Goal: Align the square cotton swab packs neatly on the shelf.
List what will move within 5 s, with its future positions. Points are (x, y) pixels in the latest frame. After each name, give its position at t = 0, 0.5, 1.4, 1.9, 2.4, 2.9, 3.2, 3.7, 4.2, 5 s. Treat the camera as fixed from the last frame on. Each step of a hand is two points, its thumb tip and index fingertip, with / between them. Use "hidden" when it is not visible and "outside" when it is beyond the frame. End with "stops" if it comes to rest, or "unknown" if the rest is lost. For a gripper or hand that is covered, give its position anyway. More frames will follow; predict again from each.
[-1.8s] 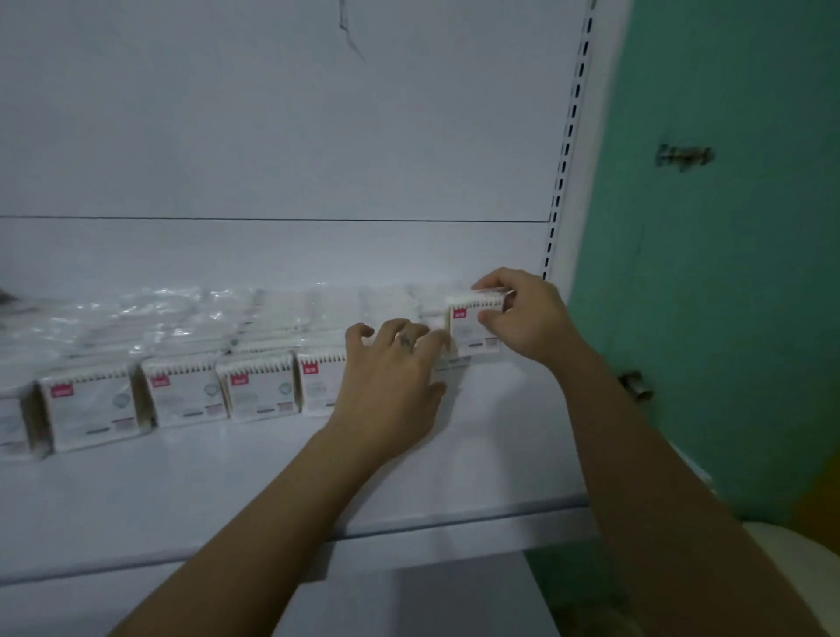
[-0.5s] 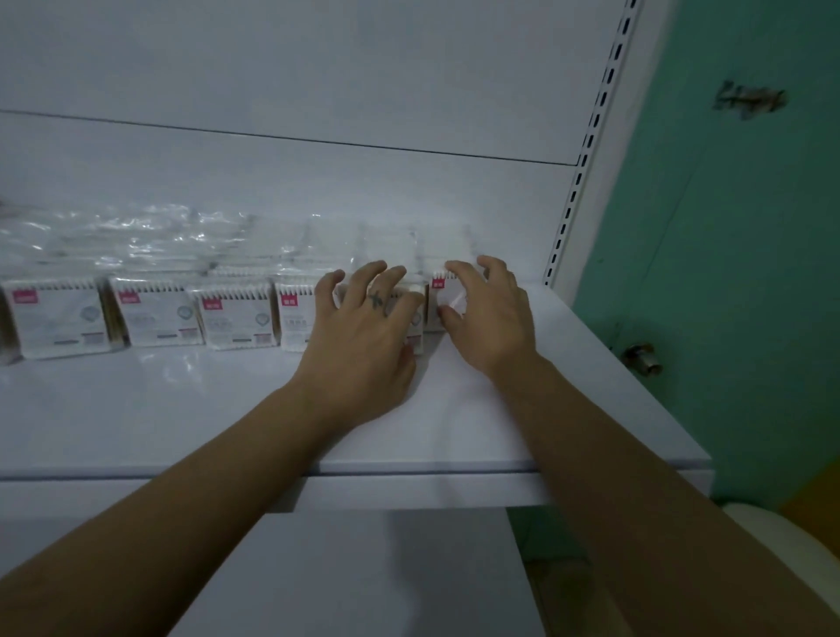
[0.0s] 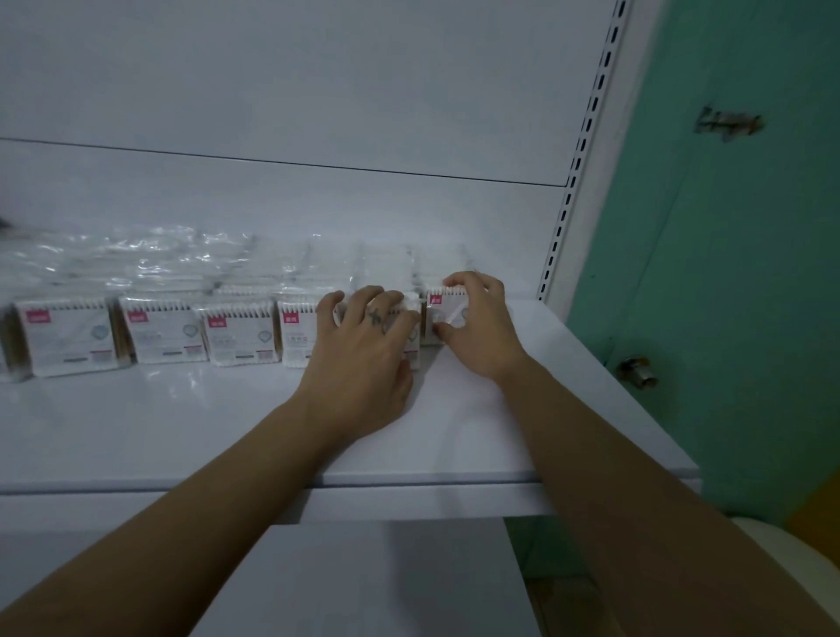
square cotton swab pack: hidden hidden outside outside outside outside outside (126, 131) (452, 258) (445, 323)
left hand: (397, 368)/(400, 325) (401, 363)/(402, 325) (212, 248)/(191, 181) outside outside outside outside (165, 139)/(175, 125) (413, 301)/(396, 222) (390, 351)/(396, 300)
right hand: (436, 326)/(442, 287) (432, 316)/(439, 281) (242, 248)/(239, 152) outside outside outside outside (197, 156)/(186, 94) (472, 257)/(474, 225) (440, 314)/(456, 275)

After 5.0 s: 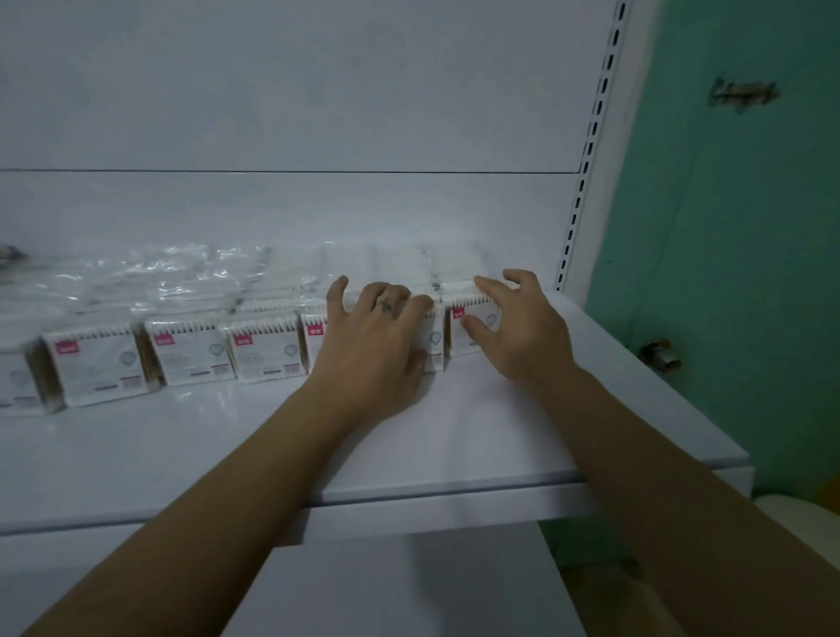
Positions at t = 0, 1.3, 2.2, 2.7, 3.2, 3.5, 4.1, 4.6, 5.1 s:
square cotton swab pack: (472, 324) (449, 331) (449, 331) (449, 331) (449, 331) (449, 331) (449, 331) hidden hidden
square cotton swab pack: outside outside outside outside outside (115, 187) (508, 322) (478, 331) (471, 331)
left hand: (418, 356)/(420, 304) (327, 284)/(306, 225) outside outside outside (128, 226)/(89, 189) (431, 343)/(431, 289) (392, 344)/(424, 292) (400, 347)/(421, 298)
right hand: (465, 315)/(478, 274) (338, 273)/(336, 186) outside outside outside (107, 171)/(96, 123) (521, 309)/(500, 293) (476, 321)/(487, 291) (467, 318)/(483, 285)

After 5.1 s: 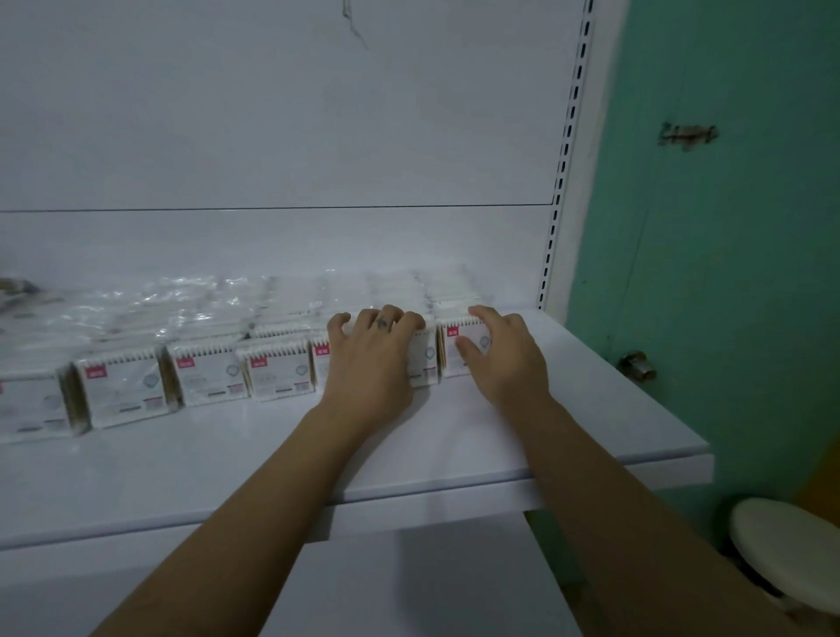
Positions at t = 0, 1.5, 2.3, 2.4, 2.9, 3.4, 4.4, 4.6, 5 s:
square cotton swab pack: hidden outside outside outside (5, 294) (148, 391) (116, 396) (113, 394) (125, 394)
left hand: (401, 361)/(418, 317) outside outside outside outside (59, 366)/(83, 326) (56, 390)/(55, 335) (94, 394)/(69, 331) (4, 371)/outside
right hand: (460, 333)/(472, 304) outside outside outside outside (142, 378)/(134, 346) (89, 378)/(114, 346) (91, 387)/(108, 334) (1, 363)/(6, 282)

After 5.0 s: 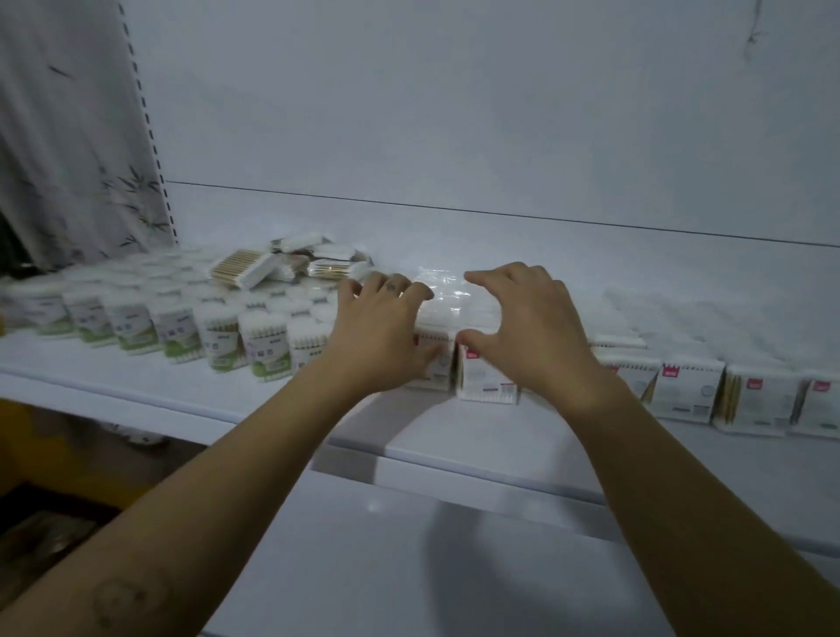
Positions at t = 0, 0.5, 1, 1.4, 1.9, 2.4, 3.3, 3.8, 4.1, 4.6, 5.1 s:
square cotton swab pack: (243, 268) (246, 264) (249, 247) (259, 225) (393, 217) (578, 325) (553, 374) (548, 373) (550, 375) hidden hidden
left hand: (448, 335)/(431, 282) (236, 272)/(214, 245) (207, 252)/(215, 225) (225, 218)/(227, 192) (366, 230)/(352, 231) (490, 341)/(498, 297) (473, 390)/(496, 347) (484, 377)/(496, 328) (506, 365)/(505, 300) (359, 281)/(348, 248) (237, 244)/(244, 228)
right hand: (457, 329)/(464, 267) (249, 283)/(253, 238) (229, 245)/(230, 237) (248, 205)/(238, 207) (389, 201)/(400, 172) (582, 303)/(574, 276) (555, 374)/(561, 354) (539, 370)/(549, 319) (525, 362)/(552, 296) (378, 286)/(394, 241) (250, 270)/(273, 247)

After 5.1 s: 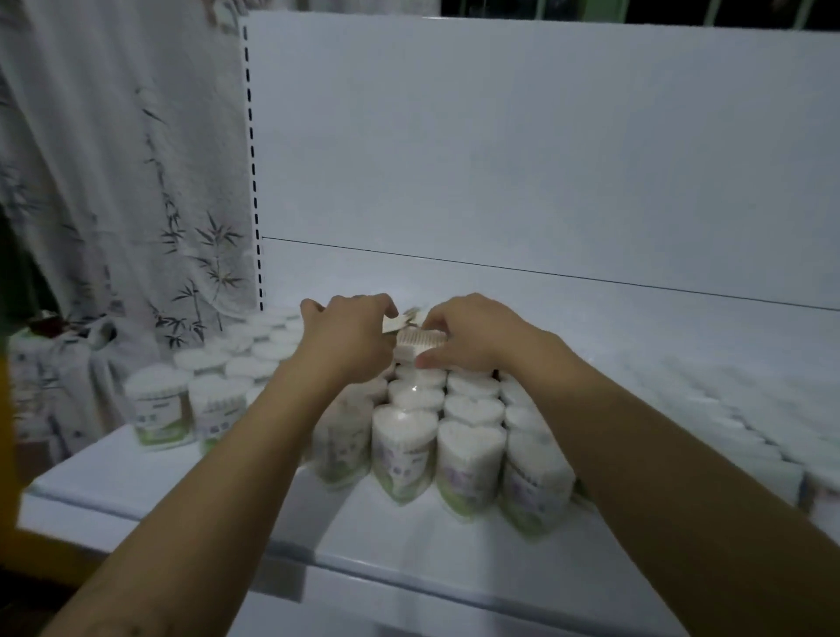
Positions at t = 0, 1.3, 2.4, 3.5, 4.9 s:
square cotton swab pack: (420, 344) (725, 361) outside hidden hidden
square cotton swab pack: (492, 351) (492, 351) (492, 351) (492, 351) (516, 311)
left hand: (393, 325)/(393, 303) (731, 365)/(698, 287) outside (683, 409)/(658, 357) (477, 301)/(505, 285)
right hand: (413, 359)/(424, 326) (747, 322)/(732, 309) outside (705, 397)/(705, 322) (560, 275)/(548, 269)

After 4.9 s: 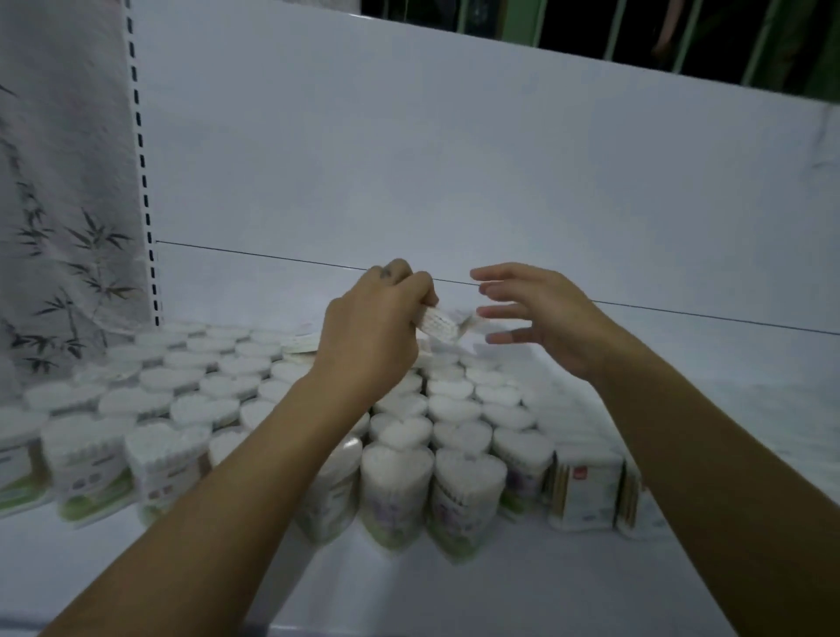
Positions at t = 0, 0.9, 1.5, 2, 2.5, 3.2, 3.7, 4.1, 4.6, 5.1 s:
square cotton swab pack: (440, 324) (815, 430) (804, 499) (785, 491) (796, 493) hidden hidden hidden hidden hidden
left hand: (398, 317)/(426, 301) (830, 465)/(801, 396) outside/(806, 505) (837, 567)/(795, 502) outside/(803, 507) (766, 470)/(726, 427) (469, 373)/(436, 345) (333, 343)/(308, 315) (283, 344)/(258, 317) (256, 335)/(232, 310)
right hand: (480, 290)/(468, 283) outside outside outside outside (779, 457)/(780, 377) (498, 387)/(485, 335) (367, 350)/(370, 329) (299, 332)/(302, 317) (294, 356)/(311, 335)

